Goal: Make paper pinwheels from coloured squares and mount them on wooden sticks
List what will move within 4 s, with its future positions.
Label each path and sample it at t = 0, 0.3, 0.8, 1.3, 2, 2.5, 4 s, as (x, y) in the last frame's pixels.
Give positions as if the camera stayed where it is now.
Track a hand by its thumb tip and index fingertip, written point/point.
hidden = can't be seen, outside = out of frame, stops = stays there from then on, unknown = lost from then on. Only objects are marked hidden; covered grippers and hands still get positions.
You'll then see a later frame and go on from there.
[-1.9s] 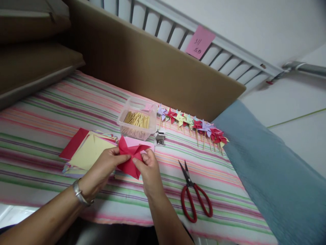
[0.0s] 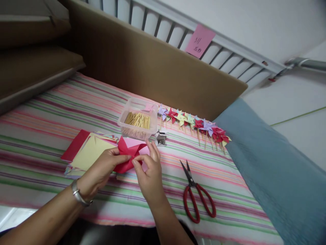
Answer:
red paper pinwheel: (131, 156) (132, 157) (132, 158) (132, 158) (134, 158) (129, 153) outside
left hand: (135, 156)/(134, 156) (136, 157)/(133, 158) (136, 162)/(134, 160) (136, 159)/(135, 156) (136, 160)/(136, 157) (132, 154)/(130, 152) outside
right hand: (136, 160)/(134, 163) (137, 160)/(135, 163) (137, 160)/(135, 164) (138, 160)/(136, 161) (134, 160)/(135, 161) (137, 159)/(138, 155) outside

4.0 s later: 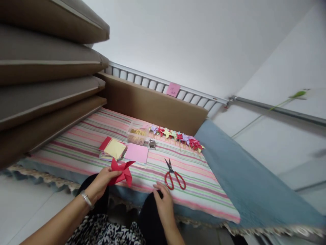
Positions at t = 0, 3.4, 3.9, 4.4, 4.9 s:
red paper pinwheel: (123, 171) (125, 130) (126, 130) (125, 130) (128, 135)
left hand: (124, 172)/(123, 172) (125, 131)/(124, 130) (126, 130)/(125, 130) (125, 130)/(125, 130) (129, 135)/(128, 136)
right hand: (155, 188)/(153, 186) (138, 152)/(137, 154) (140, 151)/(137, 150) (137, 152)/(135, 152) (140, 149)/(138, 150)

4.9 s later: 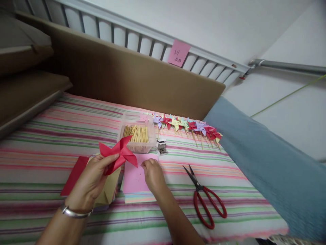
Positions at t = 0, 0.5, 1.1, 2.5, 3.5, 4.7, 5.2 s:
red paper pinwheel: (120, 153) (136, 160) (144, 165) (145, 166) (147, 170) (145, 166) (111, 153)
small metal pin: (141, 165) (151, 165) (147, 169) (148, 169) (151, 172) hidden hidden
left hand: (122, 154)/(120, 155) (140, 159)/(138, 157) (149, 165)/(147, 164) (149, 166)/(149, 165) (153, 170)/(152, 168) (147, 164)/(146, 163) unknown
right hand: (145, 164)/(141, 166) (155, 166)/(151, 168) (149, 168)/(147, 169) (150, 169)/(150, 170) (151, 171)/(153, 172) (158, 171)/(160, 156) (137, 135)/(135, 134)

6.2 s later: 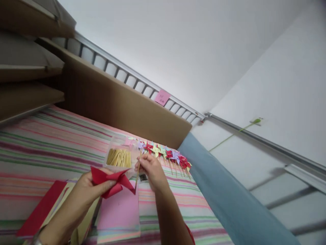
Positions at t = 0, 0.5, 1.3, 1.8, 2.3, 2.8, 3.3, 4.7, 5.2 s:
red paper pinwheel: (115, 181) (140, 200) (133, 194) (133, 195) (133, 193) (131, 192) (131, 193) (111, 171) (121, 161)
thin wooden stick: (138, 173) (140, 183) (137, 186) (136, 188) (137, 186) (133, 185) (132, 185) (126, 184) (131, 175)
left hand: (116, 180)/(115, 179) (139, 194)/(142, 197) (131, 188)/(136, 188) (131, 188)/(135, 188) (128, 187)/(133, 187) (127, 189)/(130, 188) (127, 189)/(129, 188) unknown
right hand: (138, 156)/(138, 161) (141, 184)/(140, 186) (137, 185)/(134, 187) (137, 185)/(134, 187) (137, 186)/(134, 182) (137, 192)/(134, 183) (136, 192)/(133, 183) (132, 189)/(132, 183) (136, 184)/(136, 182)

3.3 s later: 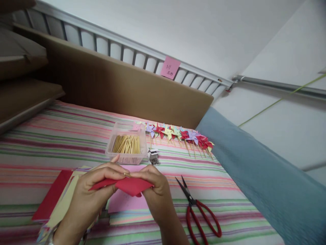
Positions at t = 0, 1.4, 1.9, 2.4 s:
red paper pinwheel: (127, 184) (108, 160) (121, 148) (117, 155)
thin wooden stick: (129, 176) (128, 171) (135, 161) (133, 168)
small metal pin: hidden hidden (121, 147) (117, 154)
right hand: (136, 182)/(129, 174) (136, 177)/(135, 171) (142, 170)/(141, 168) (143, 176)/(140, 178)

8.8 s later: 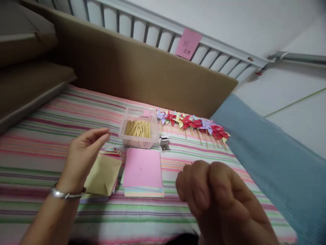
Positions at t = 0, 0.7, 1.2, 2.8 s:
left hand: (112, 135)/(110, 131) (105, 145)/(105, 146) (101, 147)/(101, 147) unknown

